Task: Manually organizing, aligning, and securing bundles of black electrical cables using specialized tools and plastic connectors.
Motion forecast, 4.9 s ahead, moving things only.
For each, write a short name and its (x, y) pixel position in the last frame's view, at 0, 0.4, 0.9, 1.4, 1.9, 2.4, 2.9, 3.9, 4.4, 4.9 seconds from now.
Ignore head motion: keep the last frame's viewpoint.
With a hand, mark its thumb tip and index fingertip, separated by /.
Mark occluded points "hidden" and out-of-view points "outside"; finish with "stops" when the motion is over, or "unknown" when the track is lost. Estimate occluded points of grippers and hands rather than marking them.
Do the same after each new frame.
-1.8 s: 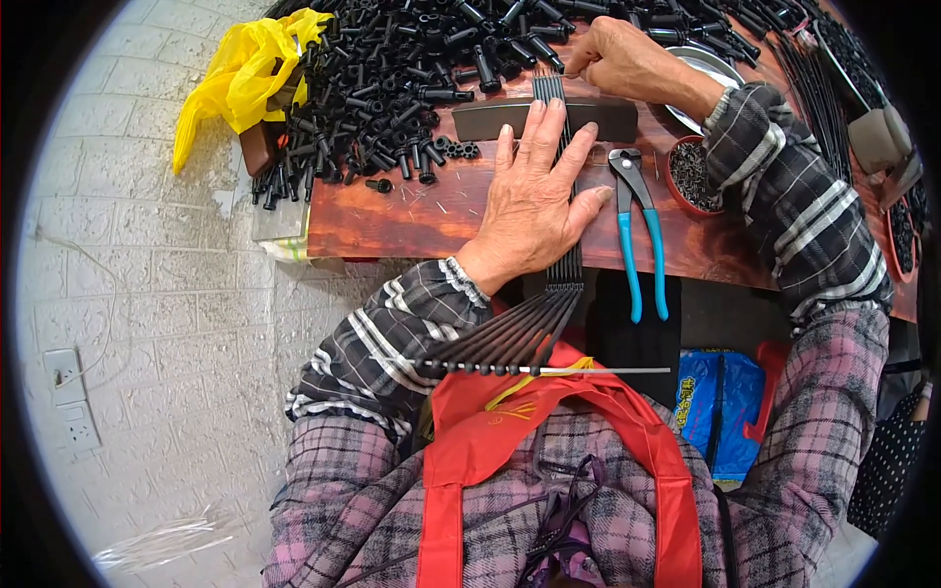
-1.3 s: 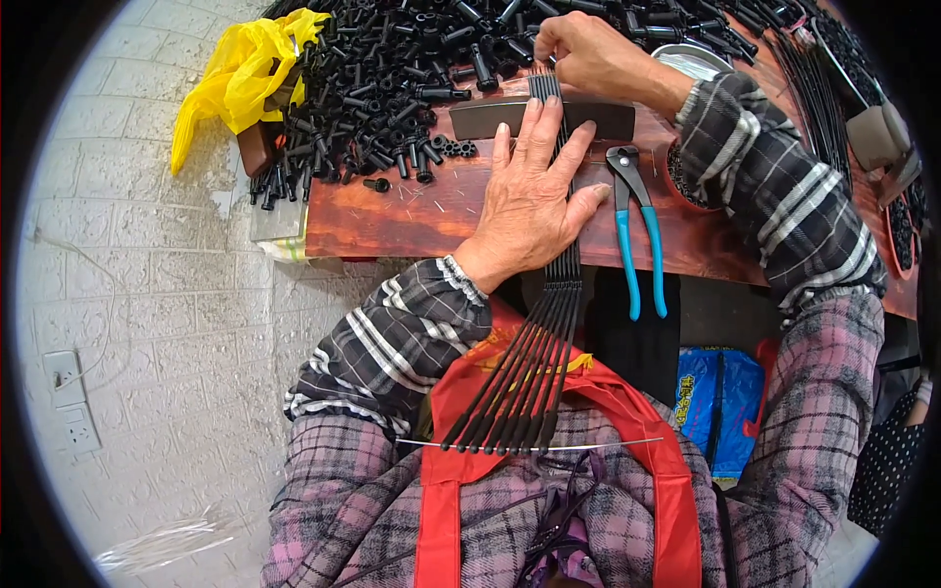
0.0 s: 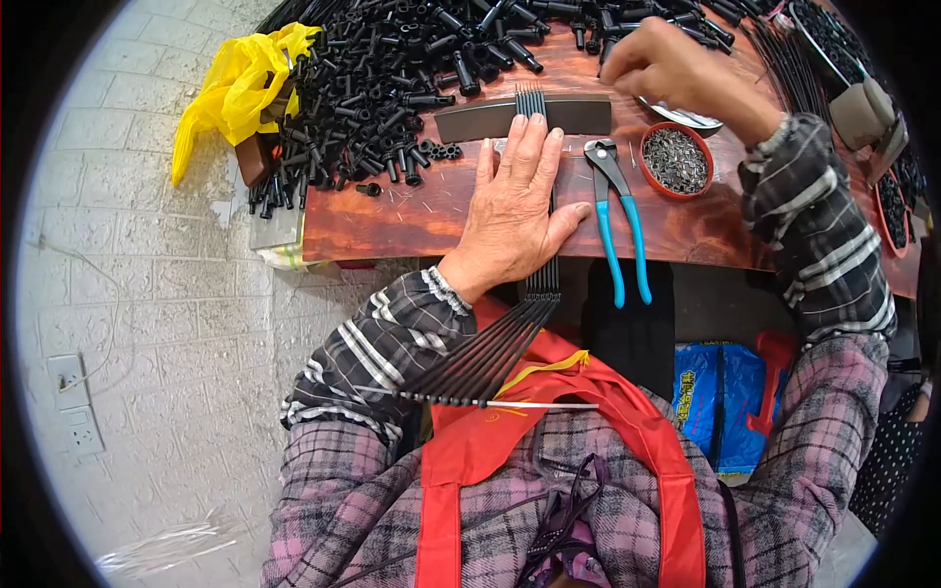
thin silver wire: (600, 71) (564, 84) (561, 85) (561, 83) (558, 85) (558, 86) (556, 86) (549, 84) stops
right hand: (643, 62)/(648, 65) (607, 107)/(590, 96) (602, 101)/(588, 84) (607, 103)/(585, 90) (598, 100)/(573, 86) (603, 103)/(574, 90) (610, 89)/(571, 83) (607, 95)/(578, 89) stops

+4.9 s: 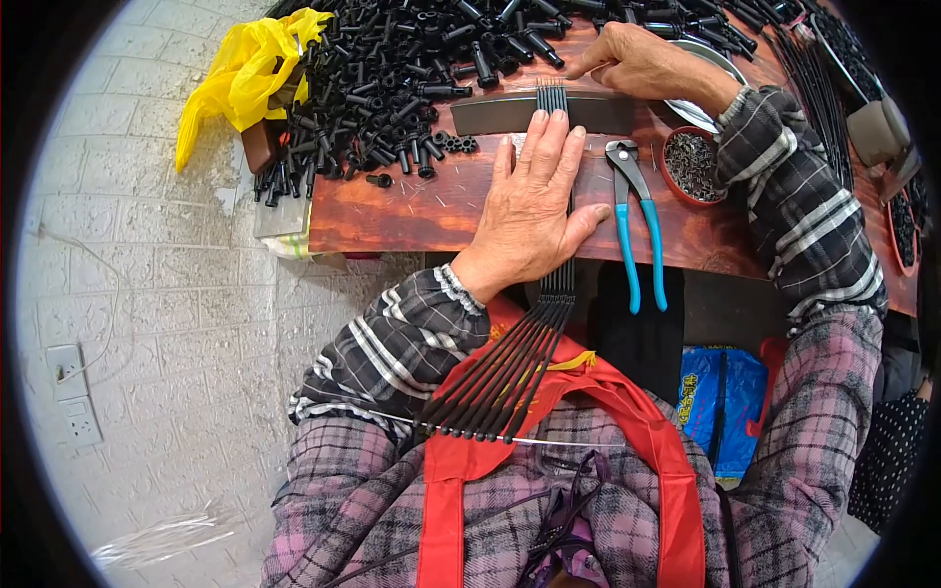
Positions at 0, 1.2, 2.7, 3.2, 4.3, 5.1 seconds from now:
bundle of thin black rods: hidden (558, 256) (459, 302) (374, 248) (363, 275) (462, 267)
thin silver wire: (559, 79) hidden (526, 336) (466, 264) (422, 270) (603, 274)
right hand: (620, 90)/(592, 84) (638, 276)/(574, 220) (587, 245)/(598, 230) (670, 398)/(676, 396) (646, 298)/(646, 278) (461, 210)/(442, 217)

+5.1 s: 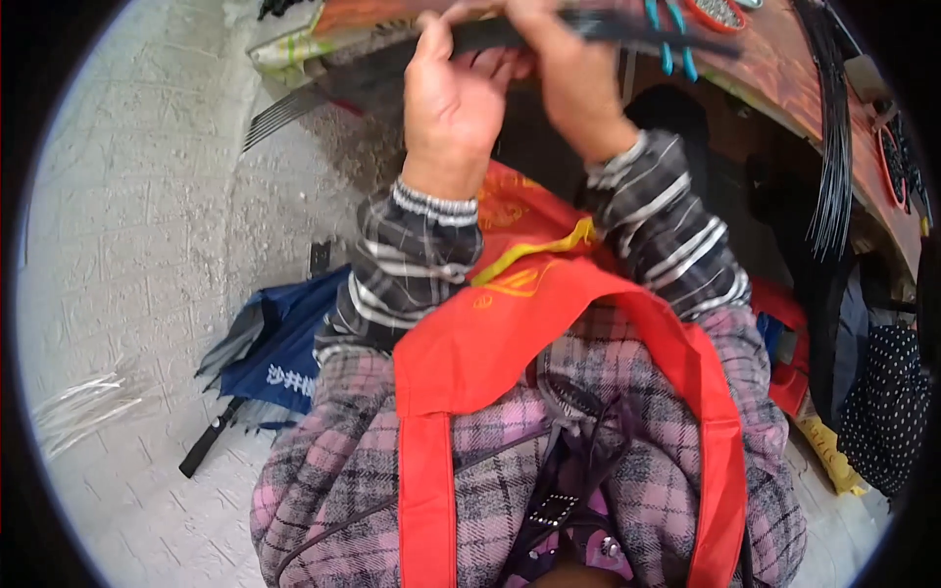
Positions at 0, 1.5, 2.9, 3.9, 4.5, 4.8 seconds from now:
bundle of thin black rods: (493, 35) (539, 45) (561, 173) stops
thin silver wire: (629, 62) hidden (568, 52) stops
right hand: outside (528, 121)/(532, 110) (548, 112)/(541, 143) (542, 114)/(534, 140) stops

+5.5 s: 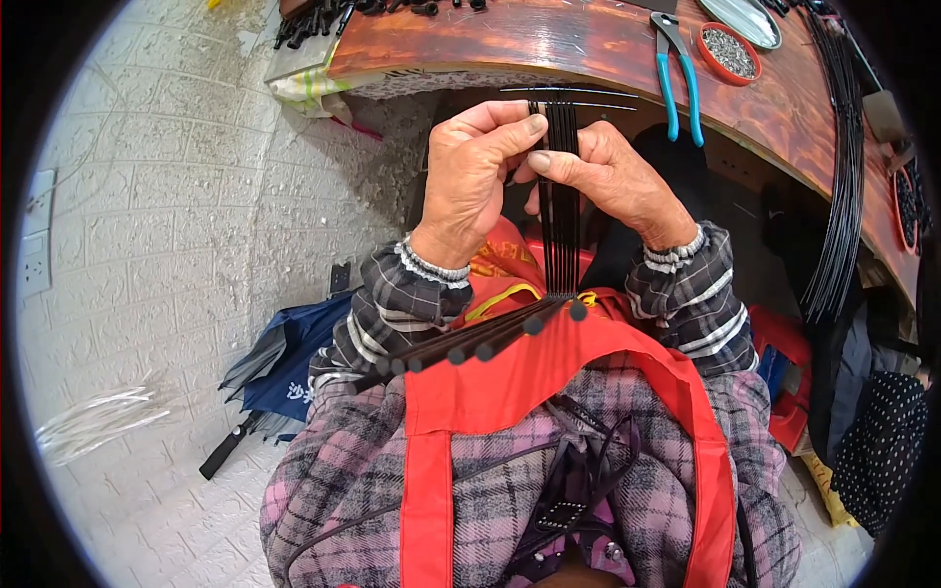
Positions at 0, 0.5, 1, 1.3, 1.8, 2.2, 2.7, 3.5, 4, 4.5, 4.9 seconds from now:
bundle of thin black rods: (560, 235) (562, 236) (561, 230) (561, 231) (559, 223) (560, 224) (556, 224) (562, 215) (565, 228) (561, 225) (564, 232)
thin silver wire: (582, 104) (585, 107) (579, 106) (578, 106) (568, 104) (569, 109) (574, 115) (579, 116) (569, 119) (562, 98) (572, 99)
short black plastic connector: hidden hidden hidden hidden hidden hidden hidden hidden hidden (418, 29) (501, 67)
long black plastic sleeve connector: hidden hidden hidden hidden hidden hidden hidden outside (416, 21) (434, 22) (446, 75)
left hand: (544, 130)/(550, 123) (542, 133)/(546, 123) (522, 118)/(532, 111) (513, 115)/(522, 114) (518, 101)/(523, 103) (481, 88)/(492, 90) (377, 14)/(377, 8) outside (454, 27)/(437, 27) (459, 35)/(444, 26) (502, 79)/(507, 57)
right hand: (547, 170)/(540, 193) (551, 178)/(541, 192) (550, 173)/(532, 178) (550, 173)/(533, 176) (550, 170)/(539, 186) (558, 176)/(548, 200) (570, 177)/(560, 200) (576, 172)/(566, 200) (562, 181)/(553, 208) (553, 162)/(540, 185) (557, 162)/(542, 186)

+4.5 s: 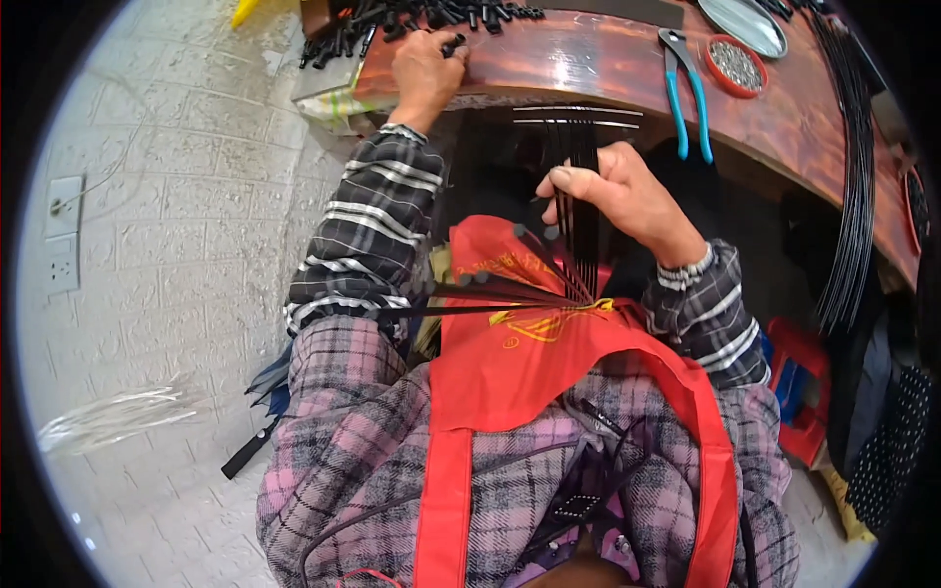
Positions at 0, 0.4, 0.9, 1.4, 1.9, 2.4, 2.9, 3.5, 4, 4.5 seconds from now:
thin silver wire: (576, 122) (586, 123) (590, 123) (587, 122) (588, 123) (590, 124) (593, 122) (596, 117) (593, 113) (591, 112)
short black plastic connector: (438, 53) (519, 92) (541, 103) (547, 100) (540, 101) (547, 103) (555, 103) (556, 99) (544, 95) (542, 94)
long black plastic sleeve connector: (453, 46) (468, 100) (496, 111) (492, 110) (488, 110) (491, 111) (497, 107) (494, 113) (492, 116) (486, 120)
left hand: (478, 58)/(463, 50) (520, 103)/(524, 82) (537, 111)/(545, 90) (540, 109)/(553, 83) (538, 115)/(547, 80) (539, 114)/(554, 88) (547, 120)/(555, 82) (552, 129)/(561, 99) (550, 113)/(550, 108) (548, 119)/(543, 108)

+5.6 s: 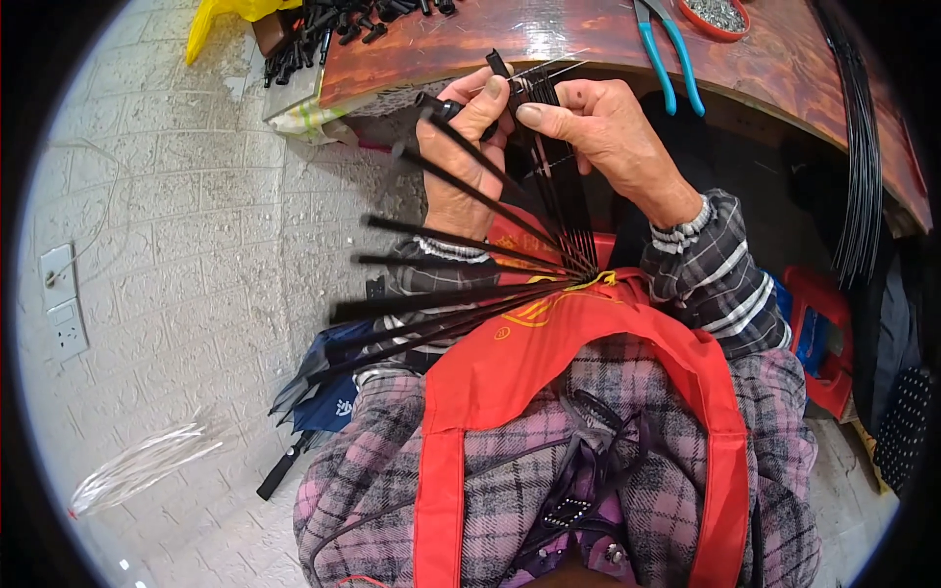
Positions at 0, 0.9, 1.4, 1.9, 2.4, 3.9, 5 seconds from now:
thin silver wire: (551, 73) (544, 77) (547, 82) (531, 83) (536, 78) (548, 75) (549, 76)
short black plastic connector: (501, 71) (498, 75) (495, 78) (493, 82) (506, 78) (521, 92) (514, 95)
long black plastic sleeve connector: (447, 112) (450, 116) (445, 121) (446, 126) (453, 129) (488, 36) (488, 46)
left hand: (503, 92)/(505, 78) (490, 97)/(500, 86) (486, 97)/(486, 69) (489, 104)/(485, 72) (504, 110)/(495, 68) (505, 42)/(518, 26) (494, 51)/(517, 30)
right hand: (537, 115)/(557, 146) (536, 113)/(555, 144) (540, 113)/(561, 150) (536, 119)/(537, 125) (539, 130)/(513, 90) (545, 116)/(537, 114) (539, 119)/(536, 127)

